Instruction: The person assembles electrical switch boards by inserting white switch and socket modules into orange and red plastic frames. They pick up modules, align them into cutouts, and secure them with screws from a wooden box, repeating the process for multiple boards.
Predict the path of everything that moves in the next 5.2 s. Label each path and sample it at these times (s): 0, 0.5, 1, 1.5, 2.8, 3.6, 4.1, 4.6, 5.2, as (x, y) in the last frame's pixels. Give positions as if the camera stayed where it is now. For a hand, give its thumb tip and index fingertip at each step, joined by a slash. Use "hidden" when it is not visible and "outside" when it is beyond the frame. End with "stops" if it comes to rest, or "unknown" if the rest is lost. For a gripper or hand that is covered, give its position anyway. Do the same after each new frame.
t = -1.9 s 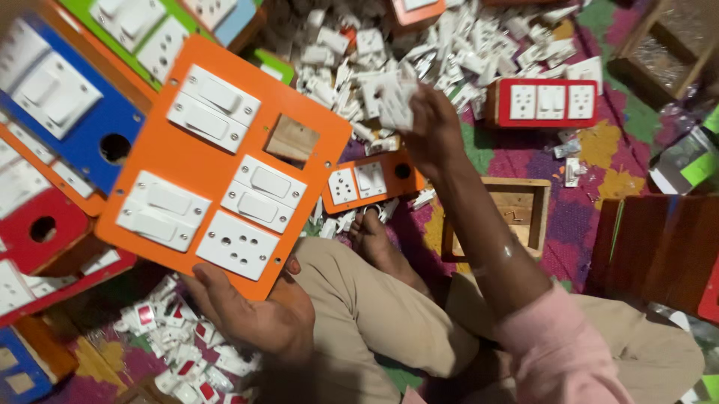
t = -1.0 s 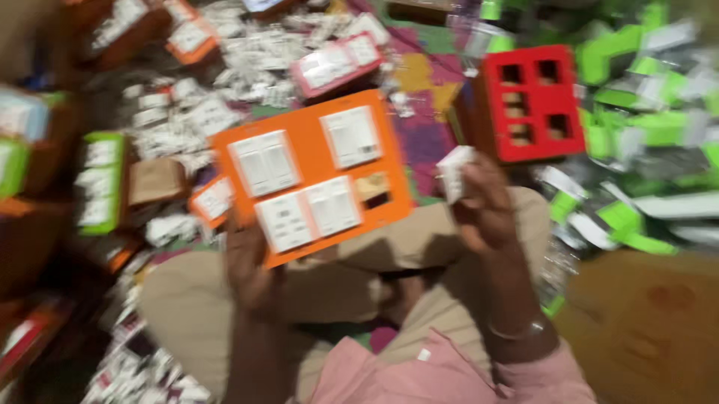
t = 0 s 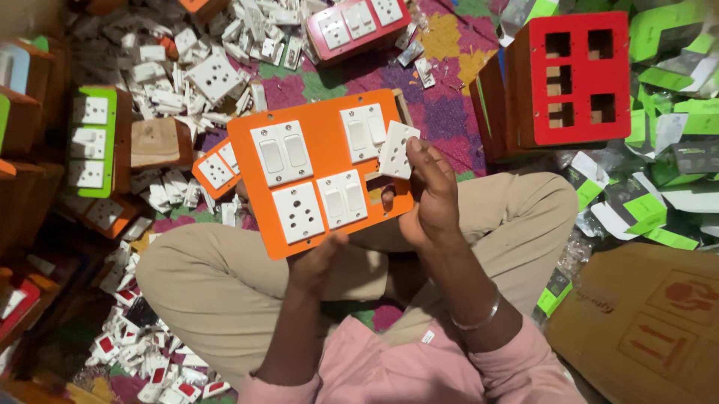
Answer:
large orange switch board plate: (321, 172) (319, 173) (315, 177) (307, 180) (312, 190) (306, 197) (238, 204) (261, 200) (262, 191)
white socket module: (398, 150) (389, 179) (370, 192) (359, 204) (364, 212) (367, 218) (308, 217) (331, 216) (327, 212)
left hand: (341, 236)/(320, 200) (340, 227)/(329, 200) (334, 237)/(323, 205) (315, 243)/(318, 205) (358, 229)/(354, 210) (361, 238)/(359, 224) (305, 234)/(284, 207) (325, 234)/(307, 210) (317, 230)/(300, 206)
right hand: (419, 144)/(398, 141) (404, 170)/(397, 170) (381, 185)/(399, 160) (374, 198)/(373, 192) (377, 204)/(382, 201) (378, 210)/(377, 204) (396, 131)/(398, 127) (383, 151)/(383, 147) (384, 147)/(387, 142)

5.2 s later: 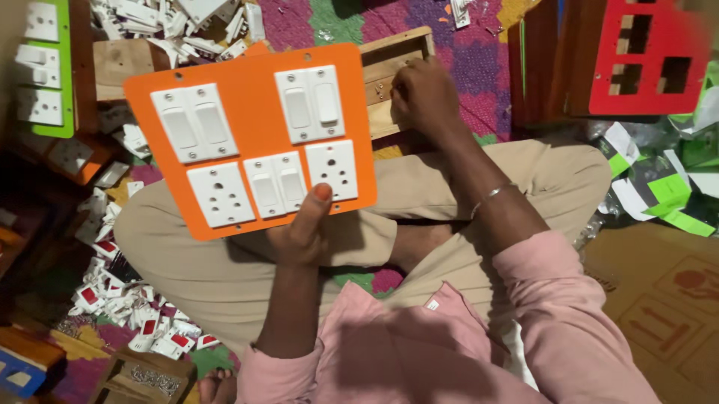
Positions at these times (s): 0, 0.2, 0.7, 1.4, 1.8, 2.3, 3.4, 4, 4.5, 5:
large orange switch board plate: (258, 141) (249, 140) (282, 143) (302, 137) (313, 125) (320, 128) (319, 126) (307, 122) (291, 123) (306, 118)
white socket module: (333, 171) (322, 171) (348, 176) (364, 177) (367, 173) (370, 180) (369, 181) (359, 175) (347, 171) (361, 168)
left hand: (321, 190)/(302, 161) (312, 190)/(281, 154) (335, 194)/(320, 167) (352, 196)/(348, 176) (349, 197)/(346, 181) (355, 197)/(348, 171) (355, 199)/(341, 168) (344, 190)/(331, 165) (336, 186)/(315, 162) (347, 183)/(335, 163)
right hand: (394, 95)/(398, 90) (413, 74)/(415, 71) (410, 62)/(409, 50) (390, 157)/(387, 105) (395, 154)/(393, 129) (397, 164)/(398, 119) (392, 165)/(394, 121) (463, 82)/(452, 68) (406, 91)/(408, 83) (450, 82)/(443, 71)

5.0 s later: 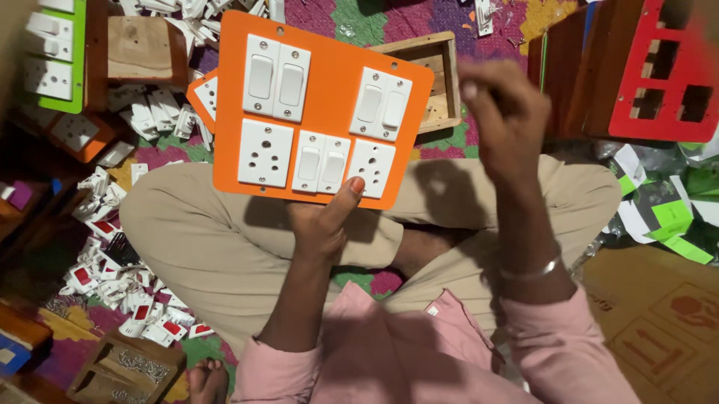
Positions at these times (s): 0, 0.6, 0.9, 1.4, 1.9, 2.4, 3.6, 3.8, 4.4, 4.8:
large orange switch board plate: (320, 113) (337, 117) (339, 115) (350, 121) (276, 113) (297, 108) (323, 104) (317, 102) (319, 109) (360, 91)
white socket module: (371, 168) (386, 173) (387, 173) (395, 180) (338, 154) (354, 149) (378, 145) (373, 142) (364, 146) (404, 151)
left hand: (356, 183)/(345, 162) (377, 191)/(368, 167) (377, 191)/(371, 167) (385, 197)/(380, 172) (327, 173)/(298, 140) (339, 171)/(316, 139) (365, 169)/(358, 151) (362, 165)/(353, 146) (352, 159)/(331, 124) (380, 169)/(372, 145)
right hand: (469, 91)/(463, 78) (402, 171)/(407, 159) (403, 170)/(409, 152) (410, 164)/(408, 124) (437, 88)/(444, 84) (423, 74)/(434, 71) (383, 185)/(378, 175) (382, 183)/(375, 170) (392, 176)/(402, 161) (449, 139)/(439, 127)

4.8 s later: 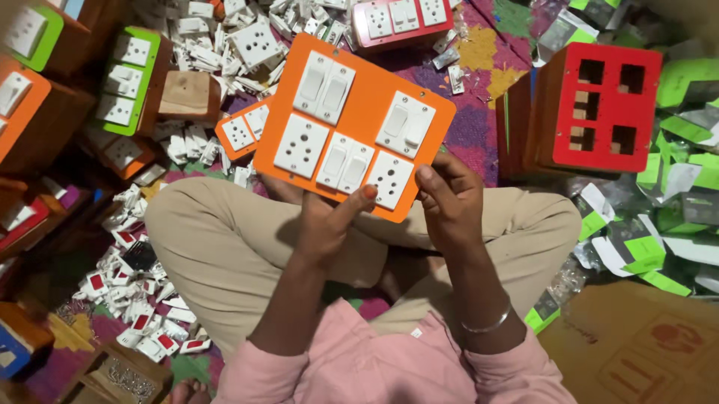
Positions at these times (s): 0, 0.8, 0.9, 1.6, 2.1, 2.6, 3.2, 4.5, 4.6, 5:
large orange switch board plate: (353, 129) (374, 143) (371, 145) (362, 177) (392, 216) (262, 160) (306, 174) (360, 201) stops
white socket module: (389, 180) (403, 183) (402, 184) (395, 206) (375, 192) (226, 147) (277, 158) (342, 177) stops
left hand: (368, 194)/(363, 176) (384, 203)/(401, 183) (387, 205)/(401, 188) (370, 239)/(387, 224) (360, 221)/(354, 200) (216, 177)/(222, 149) (265, 185)/(263, 152) (324, 202)/(322, 179) stops
right hand: (426, 168)/(418, 159) (435, 170)/(428, 163) (434, 170)/(425, 163) (430, 182)/(424, 180) (445, 171)/(416, 169) (420, 137)/(425, 133) (406, 144)/(411, 142) (359, 186)/(356, 166) (360, 186)/(360, 171) (361, 182)/(364, 165)

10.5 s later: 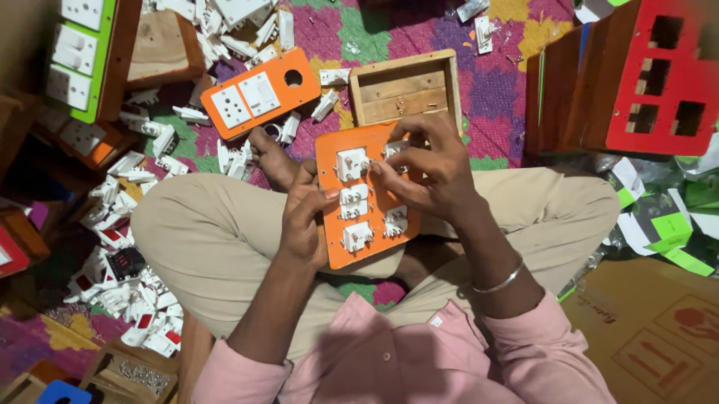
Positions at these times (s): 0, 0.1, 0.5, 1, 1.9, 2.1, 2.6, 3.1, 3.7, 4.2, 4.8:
large orange switch board plate: (371, 191) (370, 192) (366, 196) (367, 197) (367, 197) (366, 197) (311, 172) (328, 175) (369, 185) (392, 234) (358, 238)
white socket module: (352, 164) (351, 165) (348, 167) (345, 166) (346, 168) (345, 168) (280, 148) (298, 153) (349, 154) (403, 200) (416, 201)
left hand: (333, 194)/(333, 164) (332, 194)/(332, 166) (328, 194)/(328, 167) (326, 197)/(335, 153) (326, 198)/(335, 161) (324, 197)/(332, 160) (270, 184)/(266, 140) (286, 188)/(281, 150) (328, 177)/(327, 162) (370, 201)/(379, 189) (177, 55)/(171, 9)
right hand: (377, 168)/(388, 162) (375, 168)/(385, 156) (366, 196)/(381, 168) (360, 210)/(373, 162) (354, 219)/(382, 159) (353, 213)/(373, 160) (445, 99)/(453, 100) (412, 116)/(406, 108) (428, 121)/(433, 114) (413, 180)/(404, 172) (439, 182)/(432, 171)

